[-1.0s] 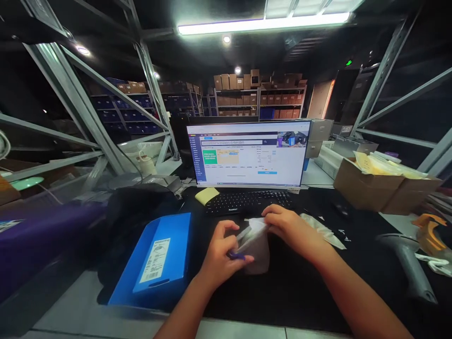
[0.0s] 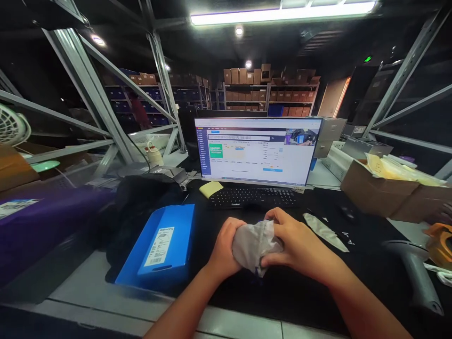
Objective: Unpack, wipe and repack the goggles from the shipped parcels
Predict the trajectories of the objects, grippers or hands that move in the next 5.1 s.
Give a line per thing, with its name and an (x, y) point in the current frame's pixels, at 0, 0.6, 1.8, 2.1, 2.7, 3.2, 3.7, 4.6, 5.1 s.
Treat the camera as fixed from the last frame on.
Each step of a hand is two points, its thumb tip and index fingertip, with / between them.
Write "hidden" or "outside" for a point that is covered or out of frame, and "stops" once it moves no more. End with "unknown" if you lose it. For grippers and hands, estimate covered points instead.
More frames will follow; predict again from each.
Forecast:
grey drawstring pouch: (253, 247) (258, 237) (249, 223) (259, 238) (260, 244) (236, 255) (227, 256) stops
white protective sleeve: (261, 228) (272, 215) (346, 258) (320, 276) (325, 272) (327, 255) (259, 229) (263, 226) (253, 215)
yellowish lens in sleeve: hidden hidden hidden hidden hidden (285, 252) (292, 262) stops
left hand: (252, 248)/(247, 231) (241, 238)/(239, 214) (226, 213)/(229, 218) (243, 222)/(244, 232) (239, 225)/(241, 229) (224, 228)/(229, 220) (261, 251)/(249, 222) (258, 253)/(243, 220) (244, 239)/(241, 230)
right hand: (262, 259)/(263, 242) (274, 217)/(268, 214) (321, 215)/(319, 222) (296, 239)/(292, 235) (305, 238)/(308, 238) (327, 239)/(331, 240) (277, 216)/(269, 210) unknown

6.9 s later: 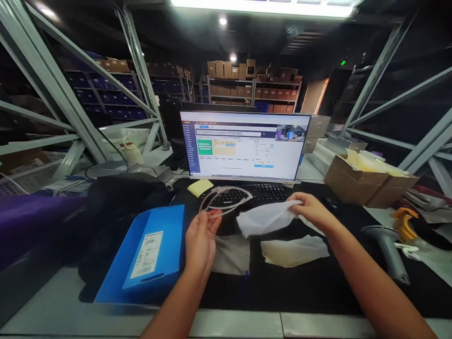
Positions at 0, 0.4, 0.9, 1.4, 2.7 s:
white protective sleeve: (267, 218) (283, 227) (281, 238) (316, 249) (316, 249)
tinted goggles: (225, 198) (240, 204) (246, 208) (250, 238) (269, 216)
left hand: (207, 208)/(210, 212) (220, 212)/(222, 217) (225, 215)/(227, 220) (232, 222)/(230, 222) (245, 232)/(242, 232)
right hand: (292, 205)/(293, 204) (308, 229)/(297, 220) (284, 237)/(292, 250) (276, 253)/(271, 228) (307, 223)/(297, 222)

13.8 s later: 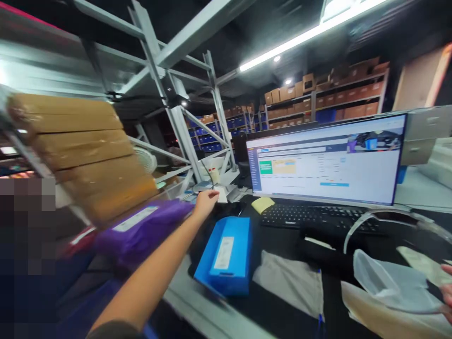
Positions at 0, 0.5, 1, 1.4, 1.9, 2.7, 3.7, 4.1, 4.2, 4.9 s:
tinted goggles: hidden (394, 220) (356, 263) (336, 254) (335, 237) (335, 210) (353, 220) (356, 216) (365, 225) (357, 222)
white wiping cloth: (422, 265) (422, 265) (422, 265) (422, 265) (422, 265) (429, 218) (369, 233) (364, 246) (383, 240) (369, 243)
small clear plastic packet: (206, 207) (236, 172) hidden hidden hidden hidden hidden hidden hidden hidden

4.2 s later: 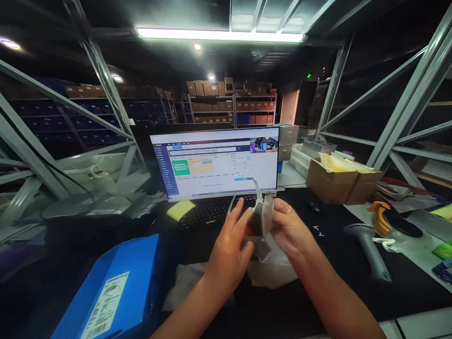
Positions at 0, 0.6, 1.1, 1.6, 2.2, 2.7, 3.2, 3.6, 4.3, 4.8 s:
tinted goggles: (254, 219) (250, 218) (245, 210) (246, 211) (243, 217) (239, 228) (255, 244) (237, 237) (247, 236) (248, 242)
white wiping cloth: (266, 226) (258, 231) (246, 224) (245, 226) (273, 236) (250, 230) (300, 194) (251, 240) (260, 244) (259, 253)
left hand: (243, 234)/(250, 207) (240, 234)/(243, 204) (236, 232)/(239, 202) (236, 231)/(237, 202) (224, 228)/(233, 207) (241, 235)/(249, 216) (236, 246)/(253, 225) (234, 240)/(238, 243) (243, 240)/(251, 228) (244, 247)/(253, 237)
right hand: (258, 214)/(280, 219) (250, 216)/(274, 228) (243, 221)/(269, 234) (241, 226)/(267, 236) (275, 205)/(283, 204) (252, 229)/(242, 232) (299, 193)/(300, 190) (263, 242)/(249, 247) (261, 248)/(281, 241) (261, 261)/(283, 245)

